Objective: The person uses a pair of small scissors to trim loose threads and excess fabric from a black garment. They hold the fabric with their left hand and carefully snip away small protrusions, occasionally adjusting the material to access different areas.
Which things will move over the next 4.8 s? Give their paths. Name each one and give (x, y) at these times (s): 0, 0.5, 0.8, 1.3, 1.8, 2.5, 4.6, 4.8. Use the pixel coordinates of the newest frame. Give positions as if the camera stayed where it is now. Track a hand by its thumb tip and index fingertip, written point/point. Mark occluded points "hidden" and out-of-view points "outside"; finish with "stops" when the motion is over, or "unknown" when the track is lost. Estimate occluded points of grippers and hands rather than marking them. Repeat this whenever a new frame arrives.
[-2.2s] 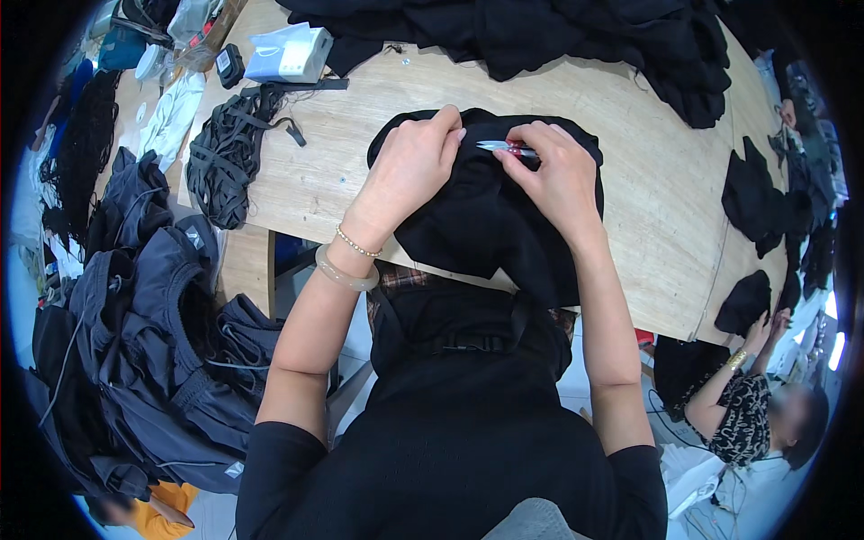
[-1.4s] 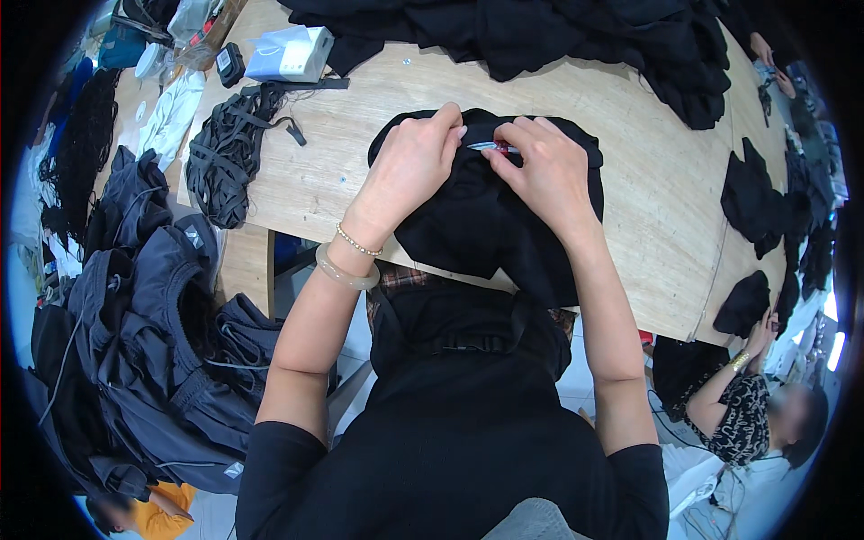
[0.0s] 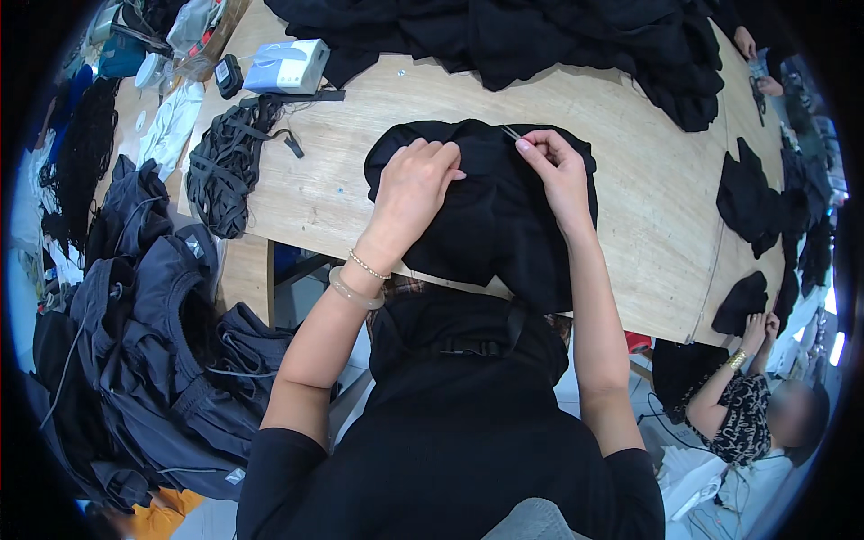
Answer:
small red-handled thread snips: (522, 140) (517, 146) (511, 150) (494, 167) (484, 165) (493, 161) (586, 182) (517, 220)
left hand: (459, 174)/(452, 162) (461, 175)/(449, 170) (441, 172)/(435, 164) (443, 163)/(440, 162) (442, 164)/(441, 163) (426, 181)/(418, 150) (450, 157)/(480, 176) (453, 162)/(484, 182)
right hand: (519, 144)/(522, 144) (509, 150)/(518, 147) (499, 158)/(513, 146) (489, 176)/(503, 165) (482, 171)/(496, 162) (491, 167)/(492, 149) (533, 166)/(531, 173) (499, 193)/(500, 187)

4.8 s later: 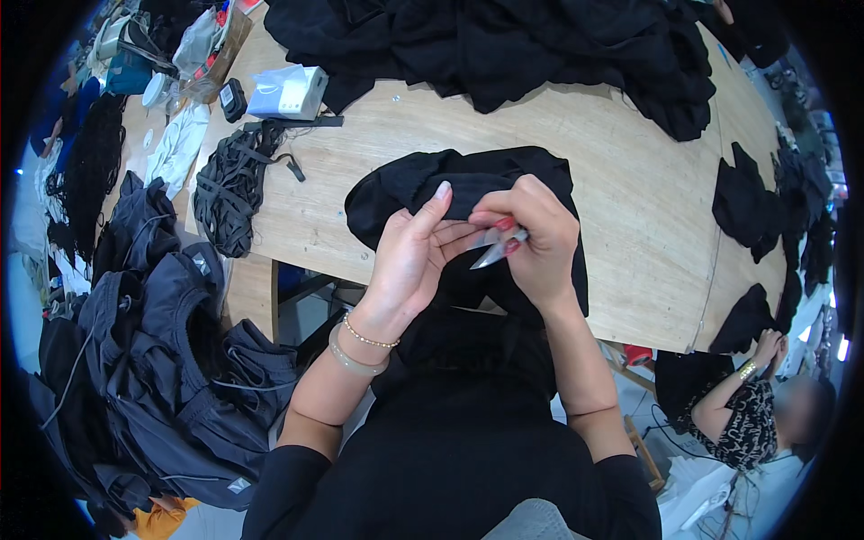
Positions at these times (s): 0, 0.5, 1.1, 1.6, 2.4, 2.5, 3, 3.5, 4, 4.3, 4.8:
small red-handled thread snips: (502, 239) (543, 215) (514, 207) (556, 170) (569, 189) (560, 195) (530, 201) (525, 201) (497, 209) (579, 160) (515, 229)
left hand: (440, 186)/(471, 203) (436, 175)/(470, 188) (438, 176)/(472, 190) (441, 182)/(476, 197) (461, 190)/(482, 199) (457, 191)/(479, 197) (460, 197)/(479, 200) (462, 199)/(479, 205) (471, 196)/(489, 200) (465, 200)/(481, 203) (470, 207)/(480, 203)
right hand: (484, 214)/(485, 208) (524, 224)/(546, 207) (502, 219)/(527, 194) (515, 172)/(522, 173) (549, 194)/(553, 192) (539, 201)/(552, 191) (518, 215)/(541, 193) (510, 205)/(513, 179) (504, 194)/(501, 175) (560, 166)/(542, 183) (511, 230)/(491, 261)

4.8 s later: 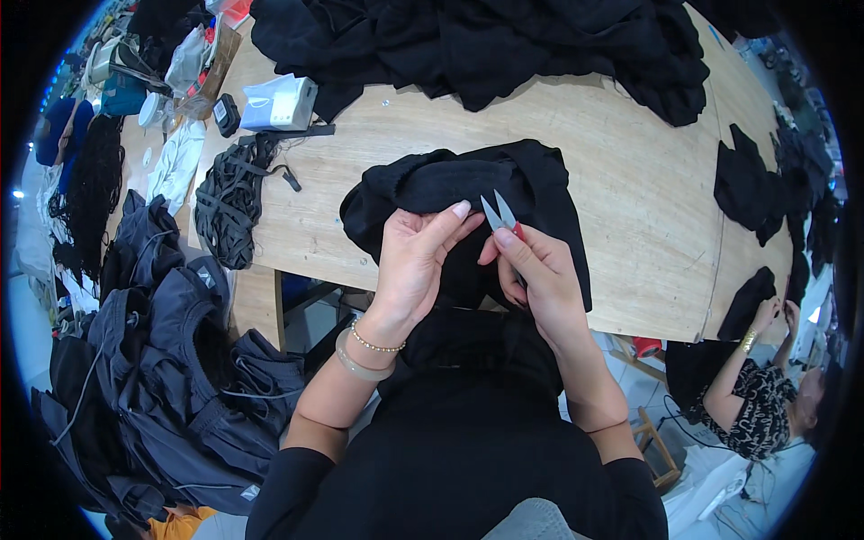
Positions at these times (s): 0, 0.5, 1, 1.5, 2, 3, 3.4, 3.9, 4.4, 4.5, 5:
small red-handled thread snips: (508, 227) (505, 215) (551, 202) (546, 176) (513, 199) (552, 242) (565, 276) (464, 348) (512, 183) (529, 183) (613, 195)
black garment: (470, 223) (471, 224) (473, 226) (469, 227) (470, 227) (466, 225) (469, 223) (483, 224) (476, 232) (472, 229) (488, 218)
left hand: (461, 207)/(471, 203) (463, 204)/(477, 205) (456, 207)/(472, 208) (446, 203)/(466, 207) (450, 204)/(473, 206) (407, 183)/(445, 187) (405, 183)/(449, 179) (400, 195)/(436, 200) (409, 204)/(372, 191) (404, 213)/(374, 196) (334, 176)/(353, 168)
right hand: (503, 228)/(485, 260) (494, 223)/(482, 241) (503, 201)/(509, 168) (535, 186)/(542, 183) (501, 206)/(523, 192) (506, 232)/(501, 230) (476, 276)/(472, 243) (467, 327)/(433, 302) (507, 185)/(536, 164) (524, 186)/(545, 165) (603, 177)/(602, 170)

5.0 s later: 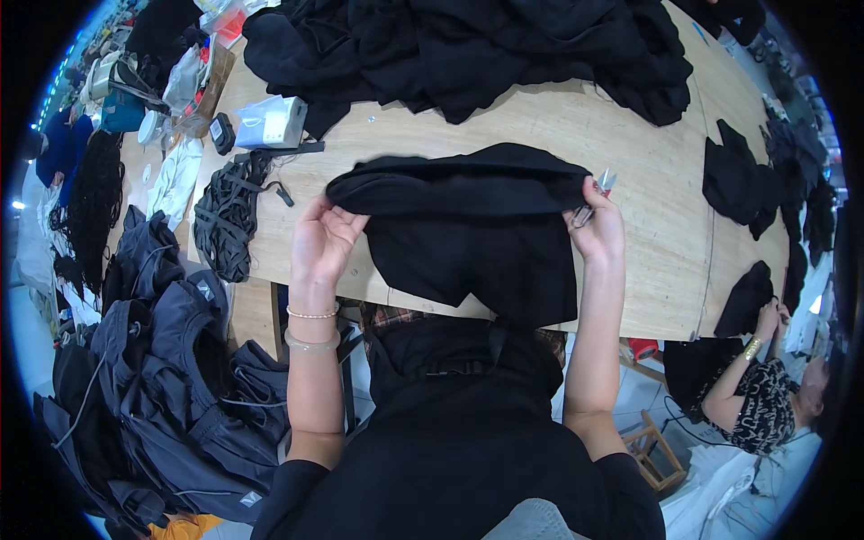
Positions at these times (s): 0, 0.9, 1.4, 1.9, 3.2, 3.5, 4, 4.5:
small red-handled thread snips: (595, 197) (607, 183) (527, 174) (541, 179) (477, 201) (470, 199) (466, 195) (553, 185)
left hand: (322, 192)/(340, 184) (380, 197)/(378, 192) (438, 233)/(447, 214) (429, 207)/(433, 203) (458, 205)/(453, 204) (459, 205)/(452, 204) (459, 207)/(451, 206) (469, 203)/(467, 191)
right hand: (585, 180)/(583, 173) (591, 173)/(584, 167) (511, 171)/(496, 173) (528, 169)/(504, 175) (481, 200)/(485, 220) (474, 198)/(477, 217) (471, 193)/(472, 211) (555, 171)/(537, 189)

